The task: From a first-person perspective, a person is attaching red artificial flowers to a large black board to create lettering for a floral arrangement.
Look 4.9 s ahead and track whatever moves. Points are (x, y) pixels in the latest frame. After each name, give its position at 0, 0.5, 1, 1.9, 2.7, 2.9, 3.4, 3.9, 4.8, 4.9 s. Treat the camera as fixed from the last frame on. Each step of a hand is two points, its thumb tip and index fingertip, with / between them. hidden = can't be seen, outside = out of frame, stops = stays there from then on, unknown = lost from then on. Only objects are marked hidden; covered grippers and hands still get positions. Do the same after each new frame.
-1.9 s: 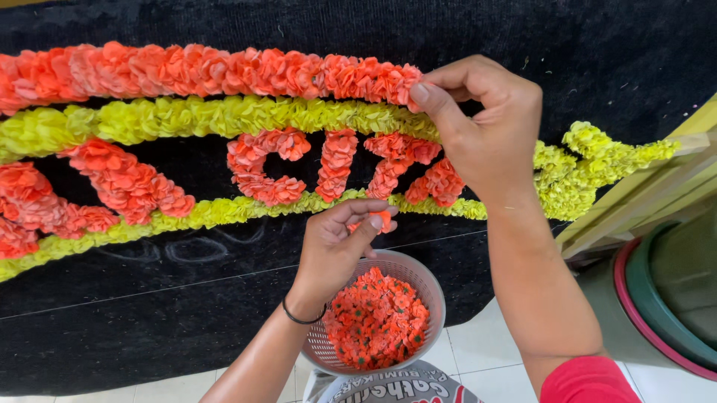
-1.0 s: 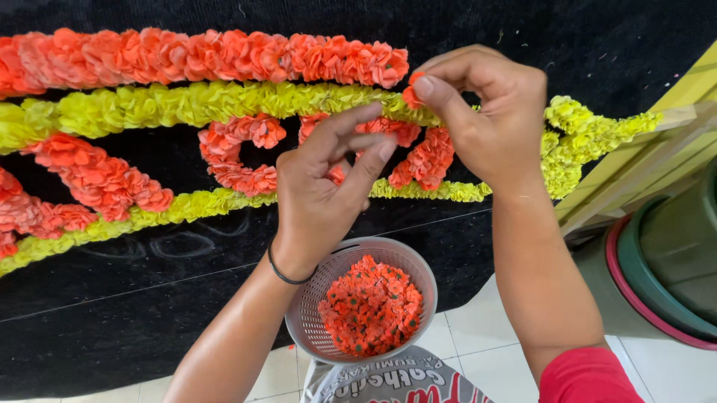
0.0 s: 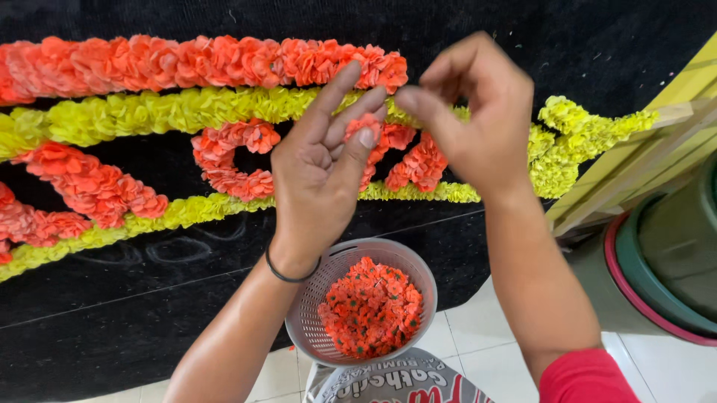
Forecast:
gray plastic basket of red flowers: (361, 302) (361, 302) (361, 302) (362, 313) (323, 366) outside outside outside outside outside
red artificial flower: (363, 130) (411, 89) (410, 77) hidden hidden hidden hidden hidden hidden hidden
left hand: (376, 136)/(358, 77) (383, 215)/(399, 171) (386, 263)/(403, 242) (369, 367)/(368, 323) (329, 399)/(332, 396) outside outside outside outside outside
right hand: (392, 100)/(427, 92) (415, 89)/(418, 89) (405, 90)/(434, 95) (415, 320)/(410, 272) (381, 366)/(370, 314) (345, 395)/(332, 341) outside/(270, 387) outside/(292, 363) outside outside

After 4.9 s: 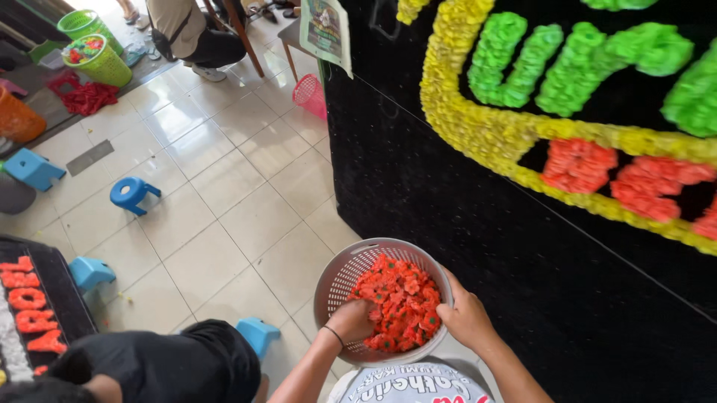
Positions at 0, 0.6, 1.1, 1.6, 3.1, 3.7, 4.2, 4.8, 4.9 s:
gray plastic basket of red flowers: (383, 302) (344, 203) (341, 158) (344, 160) (458, 246) outside outside outside outside
pale green printed paper: (326, 31) (326, 31) (326, 31) (337, 34) outside hidden hidden hidden hidden
left hand: (371, 327)/(376, 327) (345, 237)/(350, 237) (340, 173)/(353, 161) (356, 93)/(352, 42) (409, 282)/(437, 282) outside outside outside outside
right hand: (448, 314)/(438, 270) (393, 211)/(391, 183) (367, 183)/(391, 164) (352, 193)/(386, 178) (461, 305)/(502, 296) outside outside outside outside

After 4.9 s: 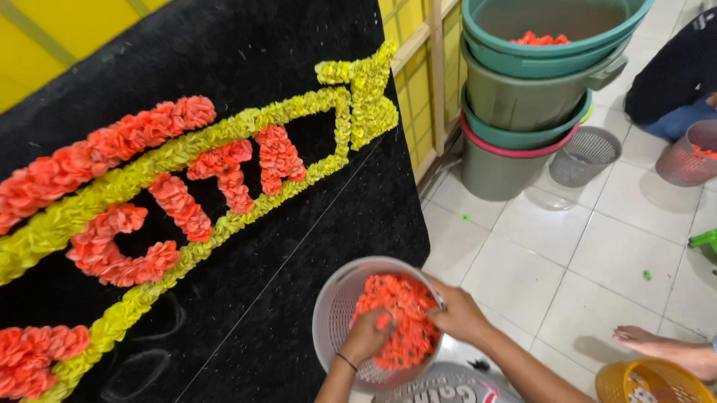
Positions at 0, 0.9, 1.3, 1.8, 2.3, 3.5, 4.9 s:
gray plastic basket of red flowers: (379, 324) (369, 269) (367, 264) stops
red artificial flower: hidden hidden (339, 215) (234, 128) (209, 123) hidden hidden
red artificial flower: hidden hidden (326, 245) (280, 210) (267, 198) (220, 118) hidden
red artificial flower: hidden hidden (314, 263) (274, 237) (263, 230) (291, 196) (233, 112)
left hand: (398, 328)/(397, 335) (363, 256)/(368, 265) (330, 245)/(337, 243) (289, 212)/(291, 204) (275, 201)/(272, 191) (301, 193)/(292, 179) (396, 272)/(387, 259)
right hand: (441, 318)/(416, 277) (387, 238)/(367, 217) (340, 226)/(338, 228) (237, 126)/(238, 130) (209, 122)/(228, 122) (216, 119)/(236, 115) (247, 123)/(270, 117)

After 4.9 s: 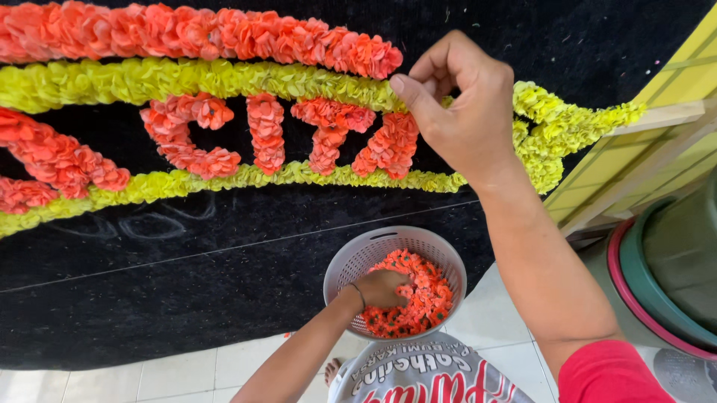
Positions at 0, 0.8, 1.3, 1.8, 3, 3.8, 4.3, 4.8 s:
red artificial flower: hidden hidden hidden (418, 249) (404, 57) hidden hidden hidden
red artificial flower: hidden hidden hidden (378, 262) (374, 147) (439, 80) (467, 93) (486, 102)
left hand: (415, 311)/(418, 289) (416, 314)/(413, 315) (402, 292)/(411, 290) (393, 265)/(392, 264) (384, 158)/(389, 136) (392, 89)/(396, 85) (446, 158)/(428, 152) (435, 163)/(442, 138)
right hand: (392, 82)/(421, 94) (410, 271)/(405, 270) (414, 279)/(424, 286) (419, 244)/(414, 248) (402, 59)/(437, 65) (428, 99)/(434, 77) unknown

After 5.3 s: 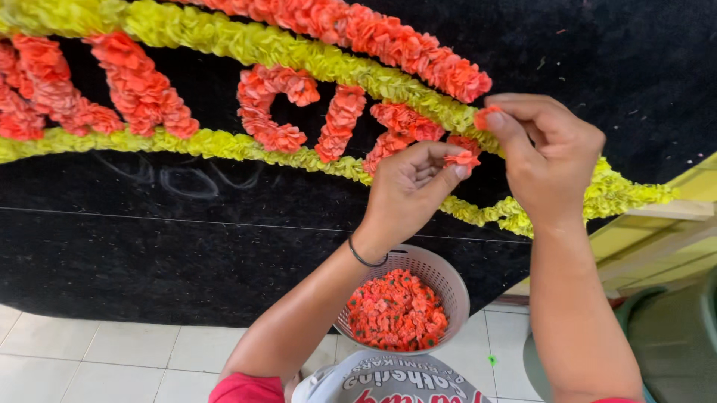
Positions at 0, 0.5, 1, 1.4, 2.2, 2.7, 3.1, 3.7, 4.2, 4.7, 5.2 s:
red artificial flower: (486, 118) (479, 90) hidden hidden hidden hidden hidden hidden hidden hidden hidden
red artificial flower: (460, 160) (451, 154) (467, 138) (483, 99) (487, 92) (490, 101) (492, 107) (498, 126) (478, 105) (474, 104) hidden
left hand: (466, 176)/(466, 160) (454, 167)/(454, 151) (464, 166)/(463, 114) (450, 206)/(452, 174) (435, 259)/(443, 244) (438, 277)/(445, 265) (407, 335)/(403, 320) (406, 344)/(409, 319) (405, 344)/(406, 321) (405, 344)/(408, 320) (378, 371)/(389, 335)
right hand: (492, 115)/(492, 117) (482, 92)/(495, 102) (471, 142)/(470, 143) (486, 99)/(485, 104) (492, 85)/(487, 92) (484, 103)/(497, 91) (485, 116)/(497, 135) (496, 132)/(497, 125) (478, 110)/(481, 113) (473, 108)/(480, 124) (427, 222)/(428, 228)

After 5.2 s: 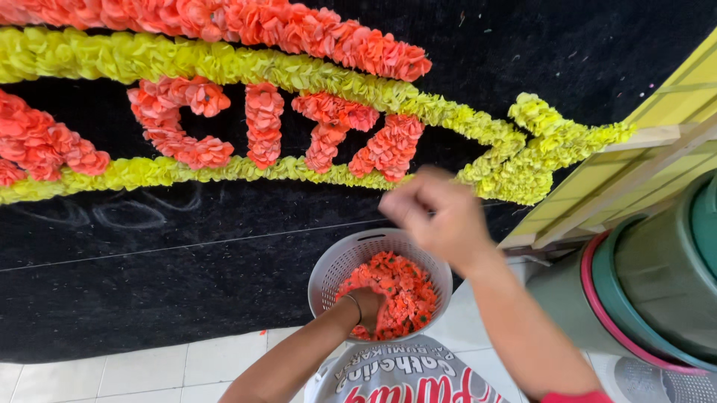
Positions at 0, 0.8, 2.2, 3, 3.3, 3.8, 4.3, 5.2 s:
red artificial flower: hidden (400, 262) (418, 61) hidden hidden hidden hidden hidden
red artificial flower: hidden (365, 265) (418, 120) (426, 80) (421, 60) hidden hidden hidden
red artificial flower: hidden hidden (389, 131) (382, 137) (374, 139) (400, 121) (429, 75) (417, 75)
red artificial flower: hidden hidden hidden hidden hidden (360, 148) (384, 136) (389, 157)
left hand: (379, 352)/(385, 315) (386, 282)/(382, 267) (425, 130)/(402, 76) (419, 135)/(402, 75) (418, 130)/(423, 107) (390, 140)/(385, 96) (419, 134)/(408, 90) (388, 125)/(401, 156)
right hand: (386, 203)/(388, 209) (406, 263)/(399, 264) (419, 64)/(447, 68) (428, 75)/(427, 83) (418, 60)/(445, 73) (396, 140)/(409, 113) (437, 75)/(438, 73) (429, 82)/(430, 83)

